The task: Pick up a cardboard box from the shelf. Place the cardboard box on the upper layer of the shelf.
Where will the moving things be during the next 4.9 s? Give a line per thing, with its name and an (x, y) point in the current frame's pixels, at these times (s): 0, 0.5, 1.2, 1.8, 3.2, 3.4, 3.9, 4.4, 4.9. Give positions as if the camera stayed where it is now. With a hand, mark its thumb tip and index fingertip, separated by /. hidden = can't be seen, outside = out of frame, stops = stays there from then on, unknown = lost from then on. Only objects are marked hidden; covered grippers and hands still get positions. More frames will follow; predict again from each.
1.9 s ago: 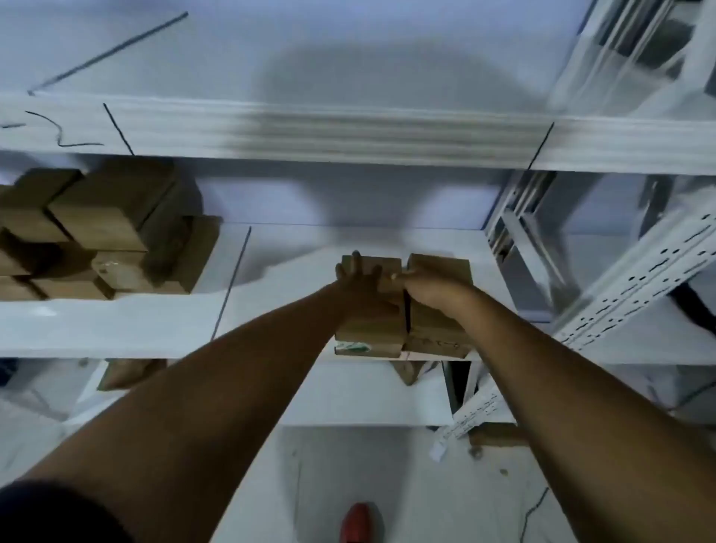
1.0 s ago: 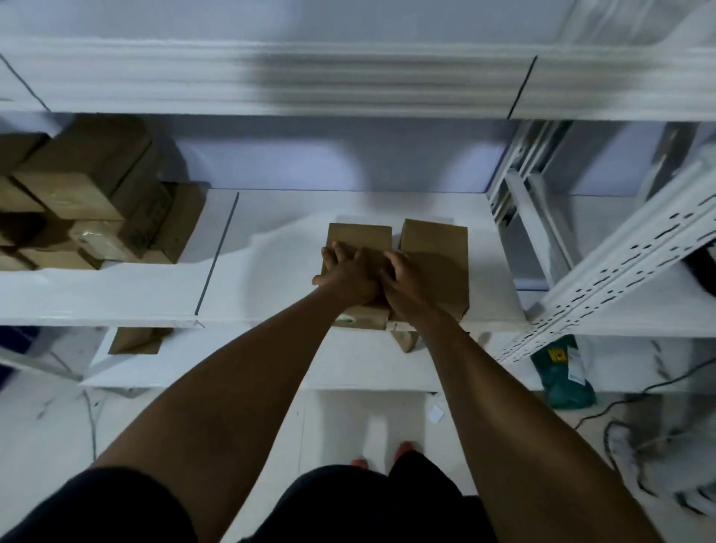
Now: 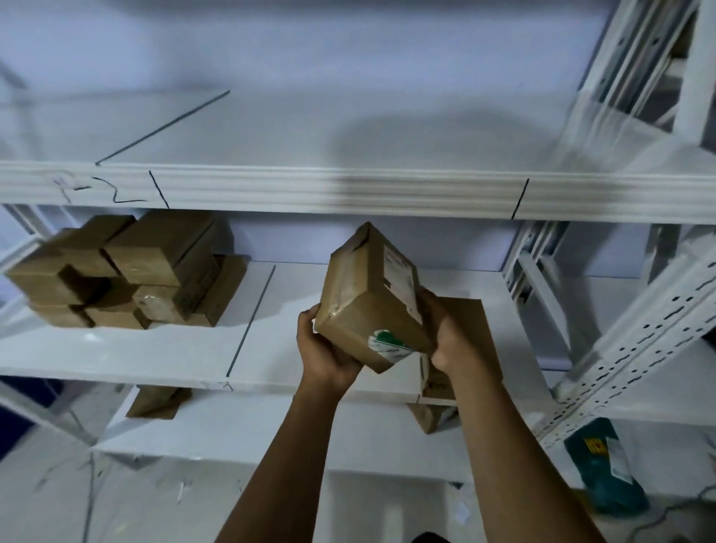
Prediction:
cardboard box with green and white tape: (373, 298) (387, 311) (398, 307) (366, 309) (21, 259) outside outside outside (11, 122)
left hand: (326, 305)/(355, 297) (337, 319)/(361, 318) (366, 319)/(347, 281) (328, 317)/(315, 284) outside outside outside outside outside
right hand: (414, 285)/(396, 299) (413, 304)/(404, 307) (436, 307)/(427, 297) (404, 307)/(395, 301) outside outside outside outside outside

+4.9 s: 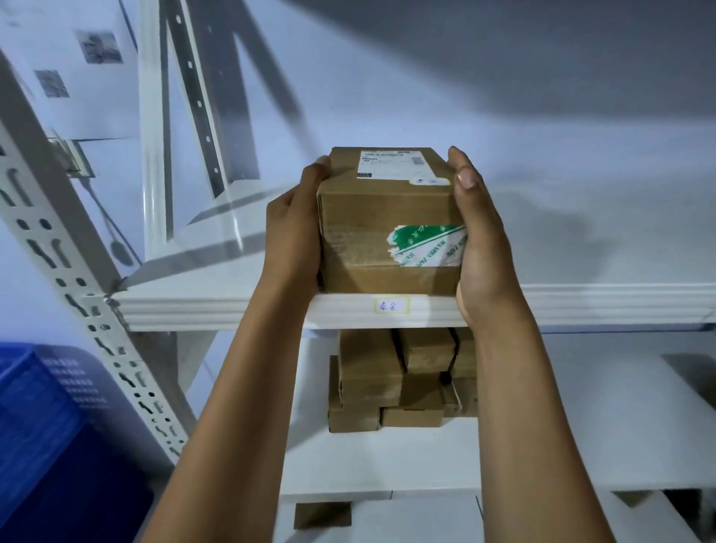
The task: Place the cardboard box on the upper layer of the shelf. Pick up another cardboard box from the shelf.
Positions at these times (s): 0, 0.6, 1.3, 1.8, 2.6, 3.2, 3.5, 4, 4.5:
cardboard box with green and white tape: (392, 219) (387, 219) (388, 207) (361, 196) (361, 196) hidden hidden hidden hidden
cardboard box with black handwritten numbers: outside outside outside outside outside outside outside (700, 392) (692, 353)
left hand: (327, 161)/(358, 191) (322, 156)/(354, 186) (292, 156)/(325, 181) (363, 306)/(341, 279) outside outside outside outside outside
right hand: (457, 175)/(447, 148) (461, 176)/(454, 158) (478, 184)/(455, 183) (580, 311)/(535, 295) outside outside outside outside outside

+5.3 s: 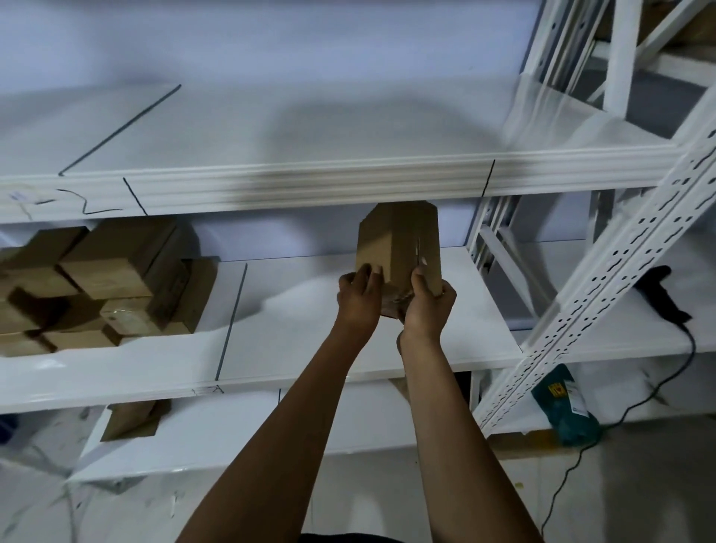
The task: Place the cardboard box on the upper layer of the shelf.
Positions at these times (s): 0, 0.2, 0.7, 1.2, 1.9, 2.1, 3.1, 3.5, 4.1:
cardboard box with black handwritten numbers: (398, 255) (390, 250) (381, 267) (381, 257) (389, 264) (390, 272) (385, 286) (374, 294) (246, 284)
left hand: (375, 266)/(374, 267) (379, 258)/(385, 281) (383, 281)/(366, 284) (348, 292)/(357, 278) (363, 292)/(344, 256) (361, 301)/(345, 258) (353, 323)/(336, 273) (348, 329)/(328, 292) (61, 423)/(83, 338)
right hand: (416, 269)/(431, 278) (396, 271)/(419, 266) (424, 293)/(418, 285) (421, 286)/(411, 276) (428, 294)/(420, 278) (432, 308)/(425, 285) (429, 331)/(419, 296) (424, 339)/(417, 312) (211, 418)/(209, 372)

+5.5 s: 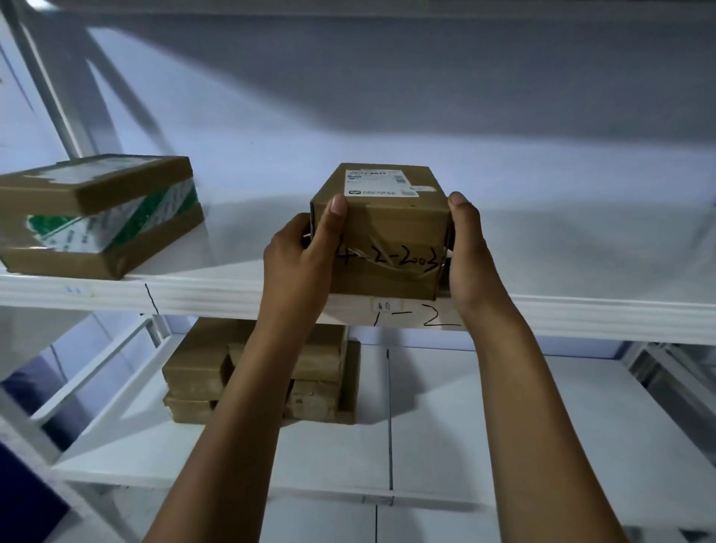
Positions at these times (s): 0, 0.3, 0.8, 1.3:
left hand: (334, 195)/(342, 234) (343, 204)/(345, 237) (365, 223)/(347, 230) (367, 228)/(345, 229)
right hand: (454, 192)/(411, 204) (459, 189)/(412, 205) (476, 187)/(443, 194) (471, 188)/(436, 205)

